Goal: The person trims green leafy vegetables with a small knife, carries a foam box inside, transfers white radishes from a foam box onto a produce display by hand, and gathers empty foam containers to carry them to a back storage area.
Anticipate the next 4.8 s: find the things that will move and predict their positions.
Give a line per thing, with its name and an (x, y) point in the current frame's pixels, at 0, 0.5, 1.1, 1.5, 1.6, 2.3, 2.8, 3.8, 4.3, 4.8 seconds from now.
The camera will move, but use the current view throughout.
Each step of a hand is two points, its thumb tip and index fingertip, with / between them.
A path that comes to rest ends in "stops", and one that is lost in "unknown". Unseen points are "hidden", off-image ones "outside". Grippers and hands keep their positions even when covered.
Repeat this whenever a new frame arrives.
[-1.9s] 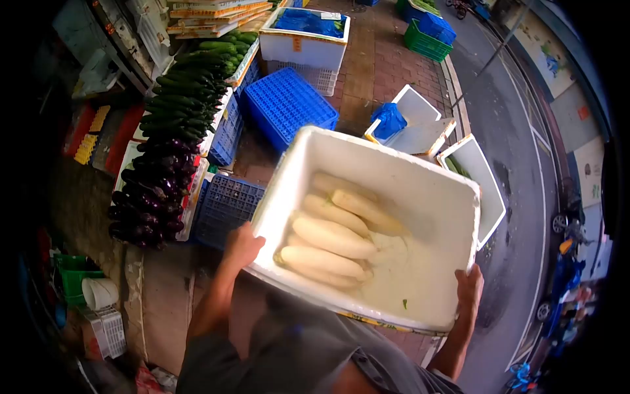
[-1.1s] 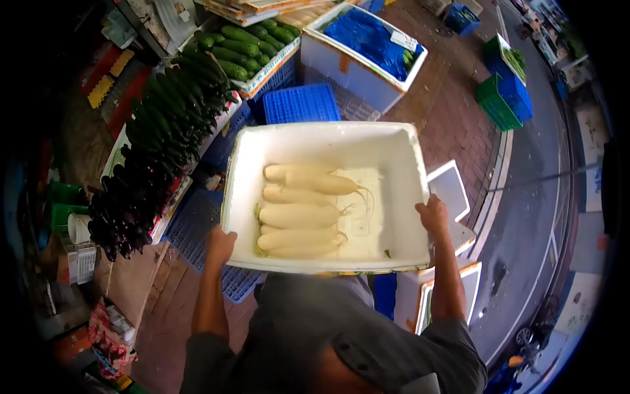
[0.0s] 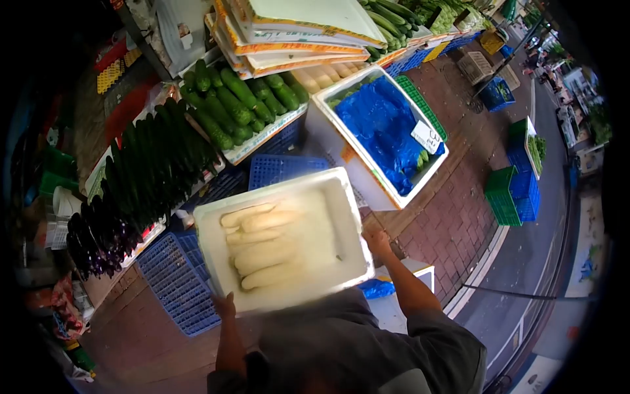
white foam box: (283, 239) (285, 239) (288, 232) (312, 223) stops
stack of foam lids with orange tape: (295, 28) (295, 28) (295, 28) (295, 28) (295, 28) (294, 17) (307, 24) (175, 181) (226, 334) (226, 338)
left hand: (232, 294)/(212, 291) (247, 299)/(226, 304) (264, 303)/(244, 308) (288, 321)/(284, 325) (329, 330)/(328, 332) (361, 309)/(365, 314) (351, 302)/(353, 307) (257, 351)/(243, 328) outside outside
right hand: (363, 235)/(367, 235) (510, 178)/(491, 162) (481, 327)/(471, 302) (325, 84)/(321, 86) (317, 74)/(316, 78) (320, 36)/(312, 35) (352, 43)/(335, 45) (272, 248)/(262, 240) (267, 323)/(265, 320) (244, 320)/(241, 320)

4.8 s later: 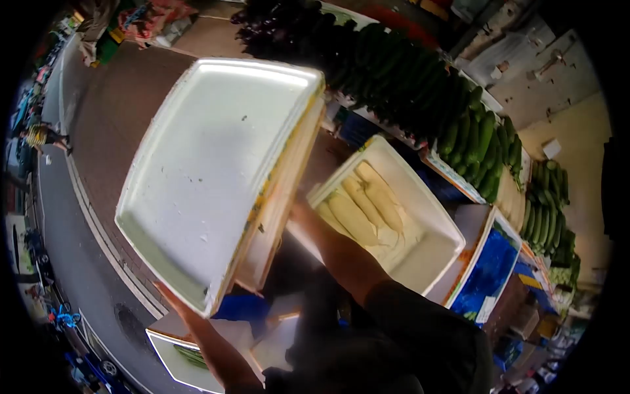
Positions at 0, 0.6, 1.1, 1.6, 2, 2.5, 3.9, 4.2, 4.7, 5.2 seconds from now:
stack of foam lids with orange tape: (224, 177) (253, 141) stops
white radish: (335, 223) (335, 223) (335, 223) (381, 227) (511, 215) (518, 196) hidden (513, 192) stops
white radish: (384, 205) (384, 205) (384, 205) (384, 205) (384, 205) (384, 205) (393, 201) (455, 216) (512, 176) (509, 179)
white radish: (352, 217) (352, 217) (352, 217) (352, 217) (352, 217) (352, 217) (347, 215) (390, 218) (481, 208) (521, 206)
left hand: (150, 284)/(161, 263) (201, 229)/(205, 232) (342, 258)/(340, 256) (374, 249)/(368, 247) (444, 240)/(438, 239) (415, 267)/(412, 267) (357, 228)/(341, 235) (399, 232)/(393, 236) (484, 234)/(480, 226) (516, 232)/(516, 216)
right hand: (283, 190)/(277, 186) (360, 280)/(359, 273) (369, 238)/(378, 224) (397, 249)/(395, 248) (507, 241)/(505, 237) (513, 205)/(513, 208) (398, 226)/(398, 226) (463, 246)/(455, 240) (507, 188)/(512, 193) (522, 212)/(521, 207)

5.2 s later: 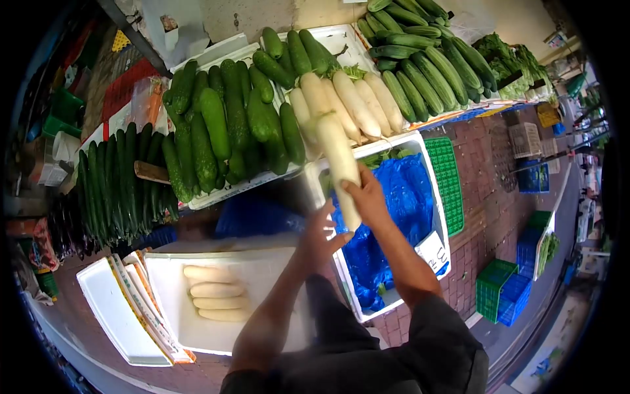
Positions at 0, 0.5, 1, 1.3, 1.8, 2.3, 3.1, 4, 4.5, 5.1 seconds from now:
white radish: (340, 167) (369, 93) (373, 102) (373, 102) (373, 102) (373, 102) (373, 102) hidden hidden hidden
white radish: (211, 274) (211, 274) (211, 274) (211, 274) (207, 272) (247, 281) (340, 104) stops
white radish: (217, 290) (217, 290) (217, 290) (217, 290) (209, 291) (212, 313) (316, 201) (354, 115) hidden hidden
left hand: (347, 237)/(333, 204) (260, 297)/(259, 295) (260, 309)/(264, 310) (237, 299)/(242, 295) (211, 293)/(216, 289) (228, 335)/(235, 332) (336, 248)/(318, 233) (266, 313)/(268, 315) (250, 309)/(251, 312) (231, 303)/(240, 308)
right hand: (343, 183)/(346, 163) (378, 116)/(379, 106) (277, 300)/(269, 287) (233, 293)/(231, 277) (214, 283)/(222, 277) (267, 297)/(266, 295) (331, 225)/(331, 205) (371, 152)/(376, 138) (241, 303)/(239, 291) (226, 301)/(230, 291)

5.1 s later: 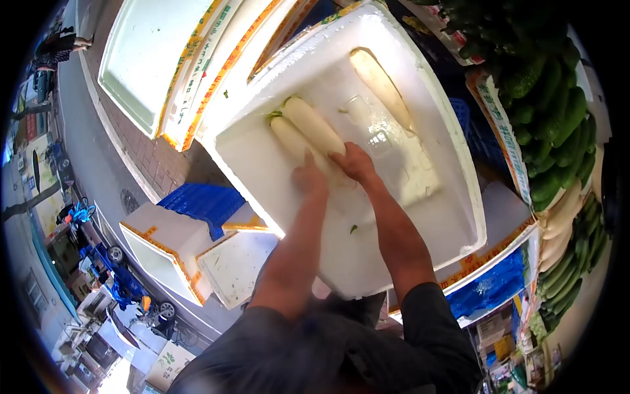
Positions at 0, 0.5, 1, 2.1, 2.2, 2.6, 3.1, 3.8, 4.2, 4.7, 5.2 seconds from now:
white foam box: (349, 153) (349, 153) (349, 153) (349, 153) (349, 153) (349, 153) (349, 153) (359, 165) (343, 155) (337, 153) (372, 162)
white radish: (316, 127) (352, 166) (566, 244) (556, 235) (556, 235) (556, 235) (556, 235) (556, 235) (556, 235) (556, 235) hidden
white radish: (294, 144) (332, 185) (473, 232) (571, 222) (565, 220) (558, 233) stops
white radish: (380, 87) (380, 87) hidden hidden hidden hidden (377, 85) (423, 222) (556, 245) (565, 192) (560, 216)
left hand: (316, 155)/(309, 166) (350, 202)/(351, 199) (467, 275)/(460, 256) (507, 267)/(505, 258) (471, 254)/(465, 246) (379, 217)/(372, 210) (233, 174)/(202, 167) (240, 173)/(209, 165) (249, 177)/(214, 168) (257, 183)/(224, 172) (266, 188)/(240, 179)
right hand: (331, 155)/(343, 149) (373, 213)/(372, 208) (555, 271)/(548, 269) (566, 239)/(571, 244) (561, 233)/(566, 238) (494, 256)/(507, 239) (385, 127)/(405, 118) (419, 267)/(403, 260) (540, 276)/(536, 270) (558, 207)/(554, 217) (463, 273)/(478, 264)

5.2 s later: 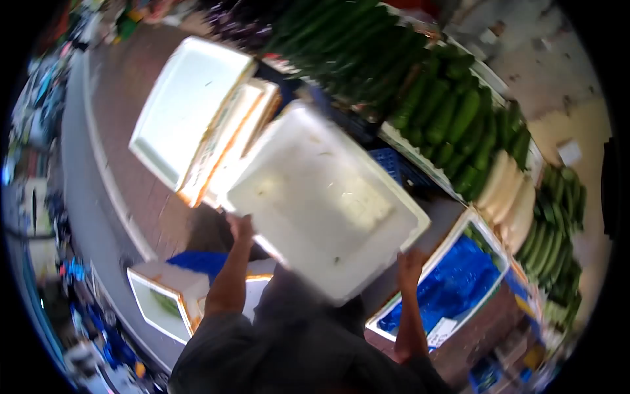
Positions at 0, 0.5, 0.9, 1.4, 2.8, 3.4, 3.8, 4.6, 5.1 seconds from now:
white foam box: (327, 202) (346, 200) (376, 200) stops
stack of foam lids with orange tape: (202, 120) (202, 120) (207, 124) (207, 118) (108, 184) (175, 287) (216, 314) (239, 326) (310, 221)
left hand: (249, 214)/(233, 211) (207, 215)/(205, 212) (217, 204)/(217, 202) (220, 200)/(221, 201) (139, 265)/(136, 254) (168, 382)/(160, 359) outside outside (252, 359)/(260, 330)
right hand: (402, 254)/(417, 246) (390, 260)/(403, 253) (319, 217)/(335, 202) (209, 172)/(210, 156) (119, 254)/(106, 245) outside outside outside (421, 337)/(433, 303)

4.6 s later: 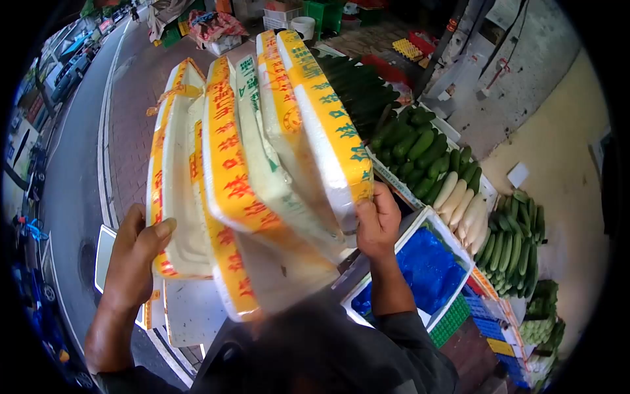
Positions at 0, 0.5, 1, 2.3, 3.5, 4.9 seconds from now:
white foam box: (351, 208) (351, 208) (351, 208) (341, 224) (323, 226) (165, 150)
stack of foam lids with orange tape: (261, 167) (298, 153) (291, 149) (322, 134) (349, 158) (112, 110)
left hand: (167, 224)/(167, 217) (266, 184)/(272, 184) (217, 129)/(221, 127) (220, 40)/(252, 46) (245, 259)/(240, 259) (228, 287)/(233, 286)
right hand: (361, 197)/(355, 183) (399, 161)/(400, 149) (335, 199)/(354, 185) (334, 211)/(334, 208) (374, 214)/(377, 212) (160, 117)/(164, 117)

